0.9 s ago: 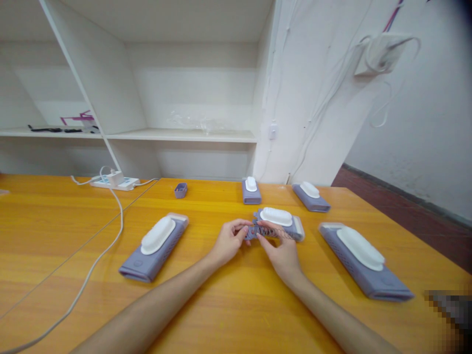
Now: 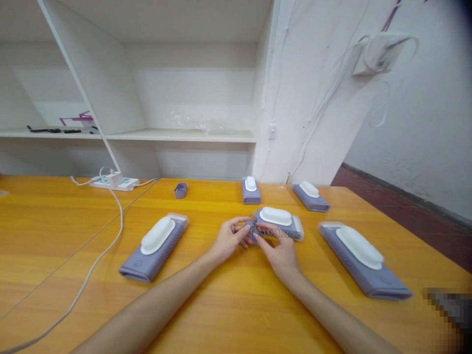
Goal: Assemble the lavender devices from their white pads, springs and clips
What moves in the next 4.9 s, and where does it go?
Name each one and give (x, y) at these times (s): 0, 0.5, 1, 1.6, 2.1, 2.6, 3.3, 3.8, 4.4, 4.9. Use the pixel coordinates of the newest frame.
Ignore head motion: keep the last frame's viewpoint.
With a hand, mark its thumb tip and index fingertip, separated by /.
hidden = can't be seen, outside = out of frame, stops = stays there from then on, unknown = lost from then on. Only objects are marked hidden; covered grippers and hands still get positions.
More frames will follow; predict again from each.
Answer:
metal coil spring: (270, 232) (267, 230) (270, 229) (271, 228) (267, 232) (272, 236) (270, 234) (267, 233) (267, 229) (256, 217)
right hand: (258, 234)/(258, 226) (258, 233)/(260, 226) (258, 232)/(260, 226) (258, 231)/(260, 226) (257, 233)/(258, 227) (255, 237)/(256, 228) (254, 237)/(254, 224) (254, 236)/(255, 224) (254, 235)/(255, 227) (259, 231)/(258, 236)

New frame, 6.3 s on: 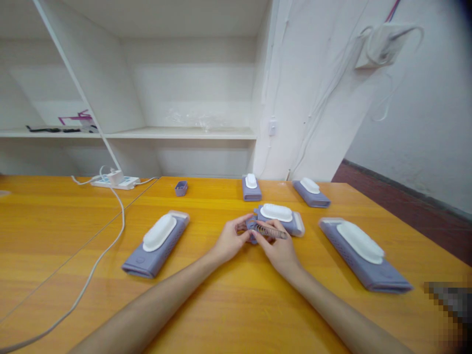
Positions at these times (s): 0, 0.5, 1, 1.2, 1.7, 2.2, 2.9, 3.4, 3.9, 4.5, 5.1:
metal coil spring: (268, 231) (273, 230) (273, 234) (273, 235) (273, 235) (272, 234) (253, 215) (249, 211) (247, 213) (252, 212) (249, 217)
right hand: (256, 232)/(255, 222) (258, 232)/(257, 222) (257, 234)/(256, 226) (257, 233)/(257, 226) (258, 233)/(256, 225) (257, 233)/(259, 226) (261, 225)/(259, 227) (260, 228)/(258, 232) stops

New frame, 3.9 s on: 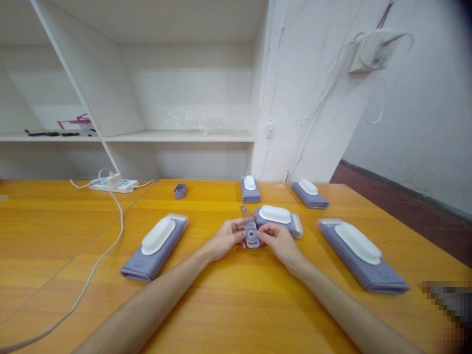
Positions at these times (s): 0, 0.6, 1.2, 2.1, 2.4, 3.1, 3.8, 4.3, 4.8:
metal coil spring: (246, 215) (251, 215) (247, 220) (254, 215) (253, 218) (266, 234) (254, 231) (249, 231) (248, 230)
lavender slotted plate: (251, 234) (252, 235) (251, 236) (253, 232) (253, 232) (253, 232) (249, 238) (244, 244) (242, 242)
lavender end cap: (180, 191) (180, 191) (180, 191) (180, 191) (180, 191) (180, 191) (180, 191) (182, 188) (200, 190)
left hand: (252, 234)/(256, 221) (253, 236)/(256, 220) (254, 235)/(257, 222) (252, 233)/(251, 219) (252, 233)/(251, 219) (249, 224)/(247, 222) (210, 187)/(204, 184) (192, 198)/(186, 192) unknown
right hand: (255, 232)/(258, 235) (255, 231)/(258, 235) (255, 234)/(259, 235) (258, 228)/(259, 233) (257, 232)/(258, 231) (253, 235)/(253, 223) (249, 240)/(251, 241) (248, 246)/(253, 244) (264, 242)/(251, 232)

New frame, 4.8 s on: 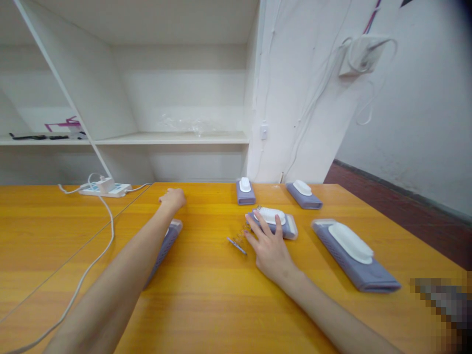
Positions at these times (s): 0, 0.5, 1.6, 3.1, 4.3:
metal coil spring: (243, 233) (258, 246) (275, 215) (261, 240) (227, 214)
lavender slotted plate: (237, 246) (256, 239) (286, 199) (289, 246) (244, 217)
lavender end cap: (193, 194) (217, 197) (243, 236) (239, 237) (208, 219)
right hand: (258, 245)/(245, 235) (254, 252)/(250, 246) (266, 228)/(266, 222) (251, 239)/(251, 236) (267, 231)/(276, 205)

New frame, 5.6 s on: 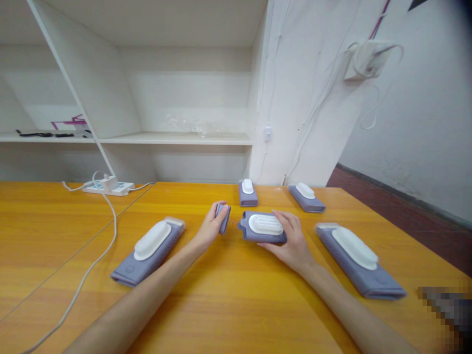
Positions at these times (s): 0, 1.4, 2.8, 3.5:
lavender end cap: (223, 218) (227, 227) stops
lavender device with white pad: (267, 227) (261, 234) stops
left hand: (228, 207)/(228, 205) (233, 213)/(232, 215) (229, 214)/(230, 218) (239, 222)/(231, 214)
right hand: (263, 241)/(273, 212) (262, 245)/(263, 221) stops

